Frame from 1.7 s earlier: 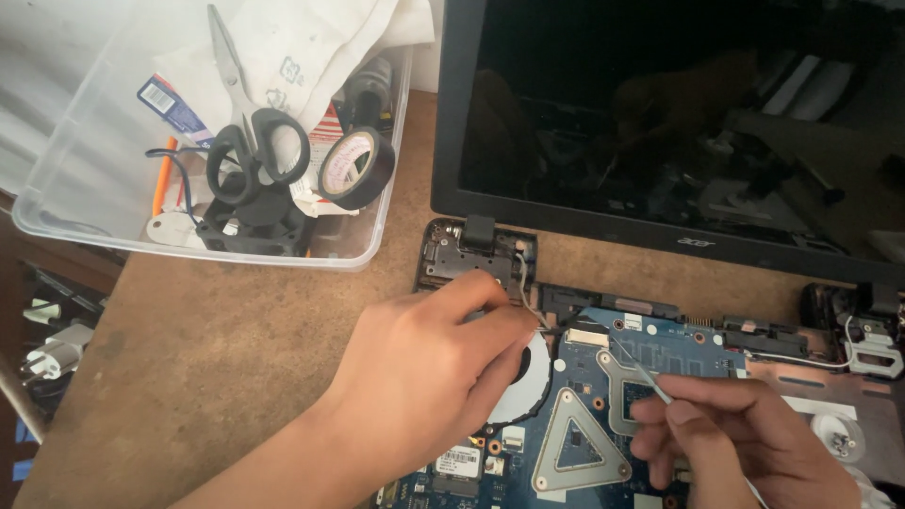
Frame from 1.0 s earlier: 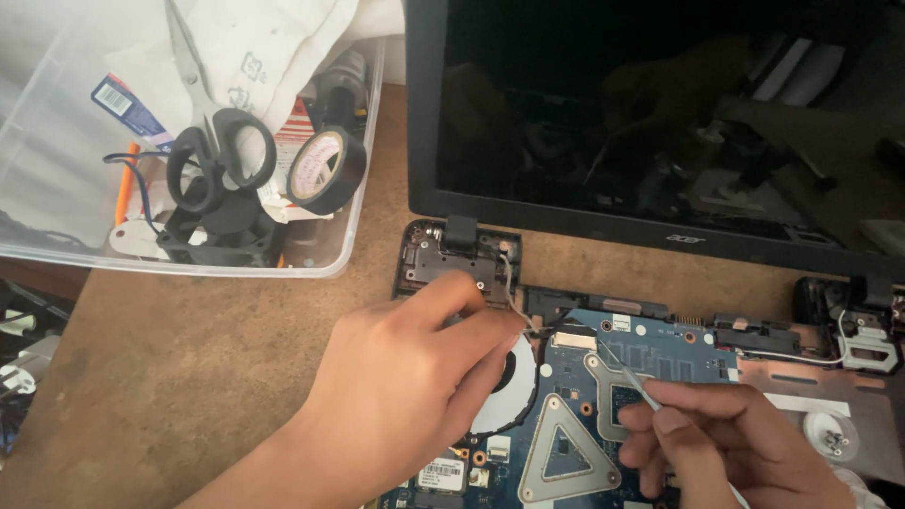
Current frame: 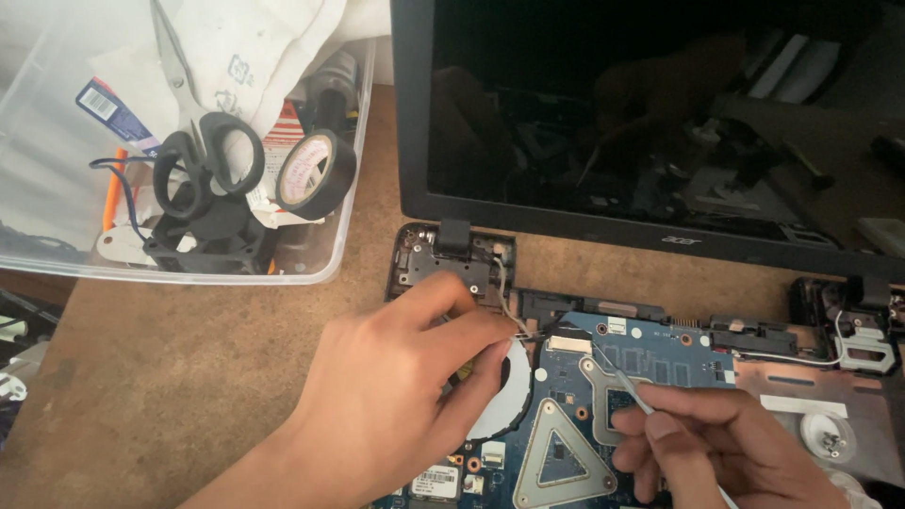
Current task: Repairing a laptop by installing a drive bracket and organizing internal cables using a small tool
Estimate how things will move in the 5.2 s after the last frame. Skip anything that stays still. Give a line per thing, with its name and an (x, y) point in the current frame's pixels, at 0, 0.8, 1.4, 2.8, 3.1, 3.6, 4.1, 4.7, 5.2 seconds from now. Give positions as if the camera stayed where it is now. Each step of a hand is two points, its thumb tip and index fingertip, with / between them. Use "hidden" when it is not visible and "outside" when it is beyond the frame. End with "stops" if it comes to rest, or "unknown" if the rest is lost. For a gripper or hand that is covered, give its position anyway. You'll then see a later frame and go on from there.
metal tweezers: (512, 336) (512, 351) (568, 300) hidden (525, 330) (529, 330) (533, 332) (543, 331) hidden
thin metal pry tool: (646, 407) (653, 405) (652, 406) (639, 403) (639, 403) (633, 406) stops
left hand: (497, 341)/(507, 344) (482, 354)/(459, 370) (539, 312)/(503, 312) (533, 349)/(496, 348) (488, 344)/(468, 345) (489, 340)/(470, 343) (505, 336)/(483, 345) (486, 349)/(484, 351) (502, 341)/(488, 352)
right hand: (656, 414)/(638, 393) (664, 404)/(651, 386) (671, 404)/(654, 394) (698, 362)/(685, 345) (691, 379)/(678, 361) (654, 438)/(645, 414) (652, 440)/(644, 414) (648, 440)/(642, 415) (634, 430)/(628, 400)

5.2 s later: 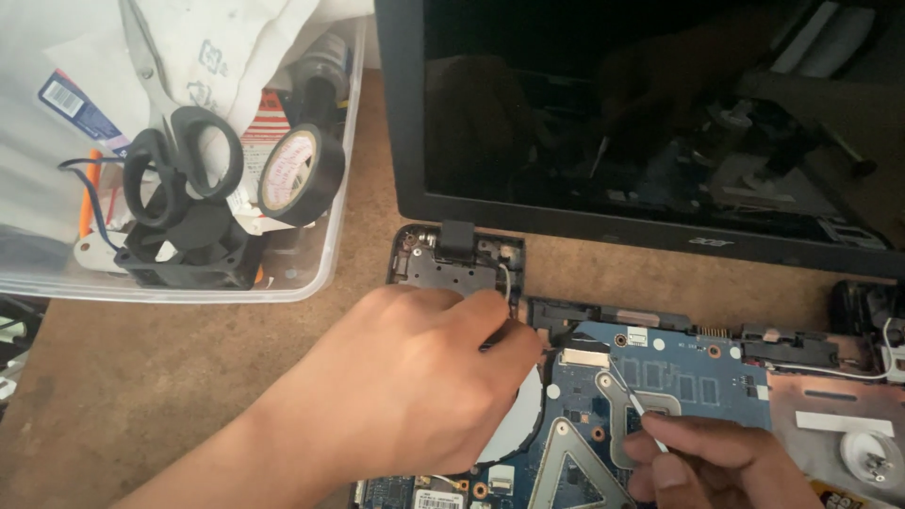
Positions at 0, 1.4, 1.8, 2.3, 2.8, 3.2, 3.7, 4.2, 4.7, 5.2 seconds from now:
metal tweezers: hidden (538, 372) (611, 336) (582, 340) (589, 329) (590, 323) (590, 315) (592, 316) (583, 327) (550, 356)
thin metal pry tool: (643, 416) (644, 415) (654, 421) (619, 429) (623, 428) (627, 427) (639, 423) (646, 423) stops
left hand: (507, 357)/(492, 369) (534, 377)/(500, 361) (572, 342)/(546, 352) (573, 341)/(570, 333) (564, 335)/(565, 324) (564, 334)/(561, 318) (567, 332)/(548, 325) (565, 330)/(547, 326) (542, 345)/(515, 360) (487, 362)/(507, 353)
right hand: (650, 444)/(643, 409) (604, 446)/(596, 370) (595, 471)/(587, 380) outside/(626, 423) (636, 470)/(621, 416) (638, 476)/(629, 420) (593, 480)/(592, 387) (610, 441)/(606, 361) (605, 474)/(601, 401) (637, 427)/(630, 370)

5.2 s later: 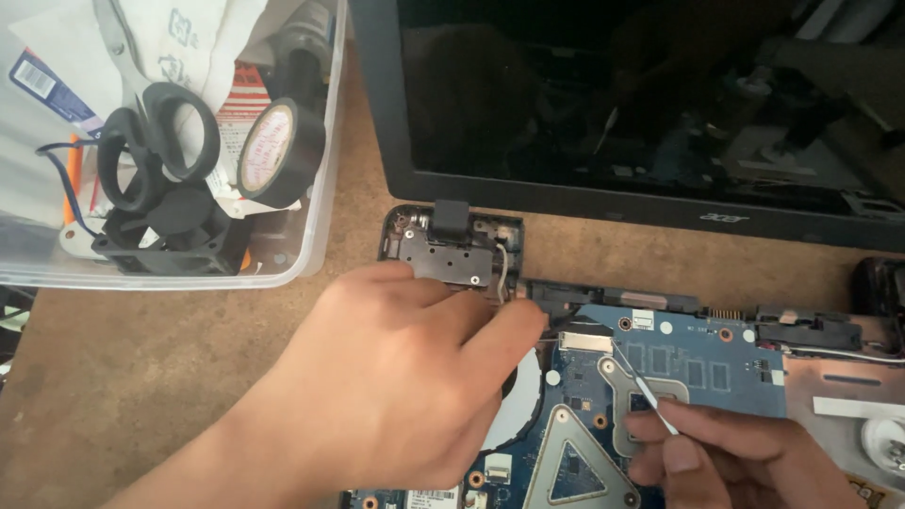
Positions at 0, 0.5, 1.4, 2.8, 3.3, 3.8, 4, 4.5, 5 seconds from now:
metal tweezers: (547, 339) (551, 338) hidden (558, 398) (567, 388) (567, 340) (567, 342) (564, 351) (564, 343)
thin metal pry tool: (656, 406) (656, 405) (663, 398) (664, 391) (655, 385) (647, 340) (644, 348) (631, 350) (627, 333)
left hand: (481, 347)/(501, 337) (478, 352)/(499, 347) (473, 350)/(499, 336) (528, 390)/(513, 355) (506, 352)/(504, 365) (539, 330)/(534, 324) (534, 335)/(534, 325) (553, 365)/(536, 319) (548, 348)/(536, 327)
right hand: (641, 413)/(635, 353) (660, 408)/(650, 358) (666, 408)/(655, 371) (607, 402)/(637, 342) (624, 389)/(615, 324) (620, 349)/(610, 298) (618, 348)/(601, 295) (614, 356)/(599, 309) (612, 367)/(598, 304)

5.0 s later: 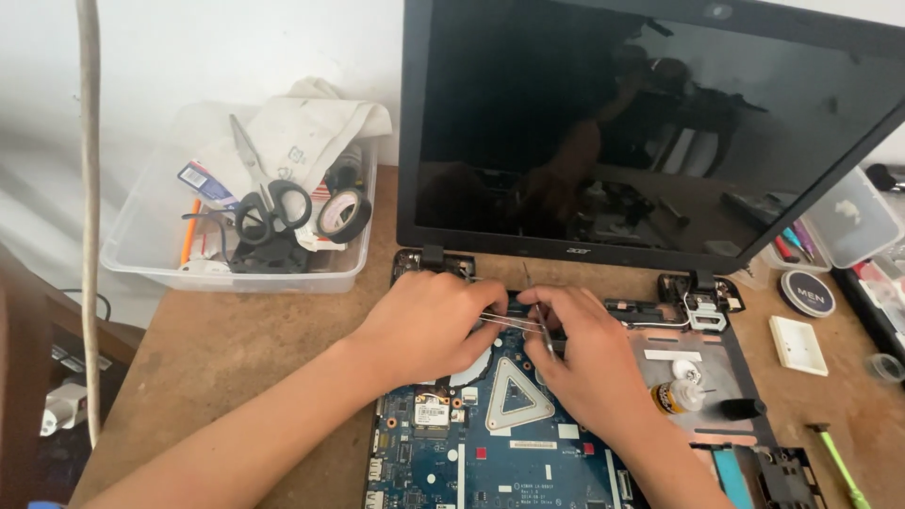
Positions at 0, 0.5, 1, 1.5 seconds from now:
metal tweezers: (506, 321) (504, 323) (506, 323) (495, 272)
thin metal pry tool: (540, 314) (540, 319) (543, 323) (698, 290)
left hand: (497, 322)/(490, 316) (495, 323)/(488, 316) (499, 330)/(484, 316) (481, 289)/(500, 292)
right hand: (535, 335)/(523, 300) (535, 336)/(519, 304) (538, 337)/(523, 298) (658, 312)/(625, 359)

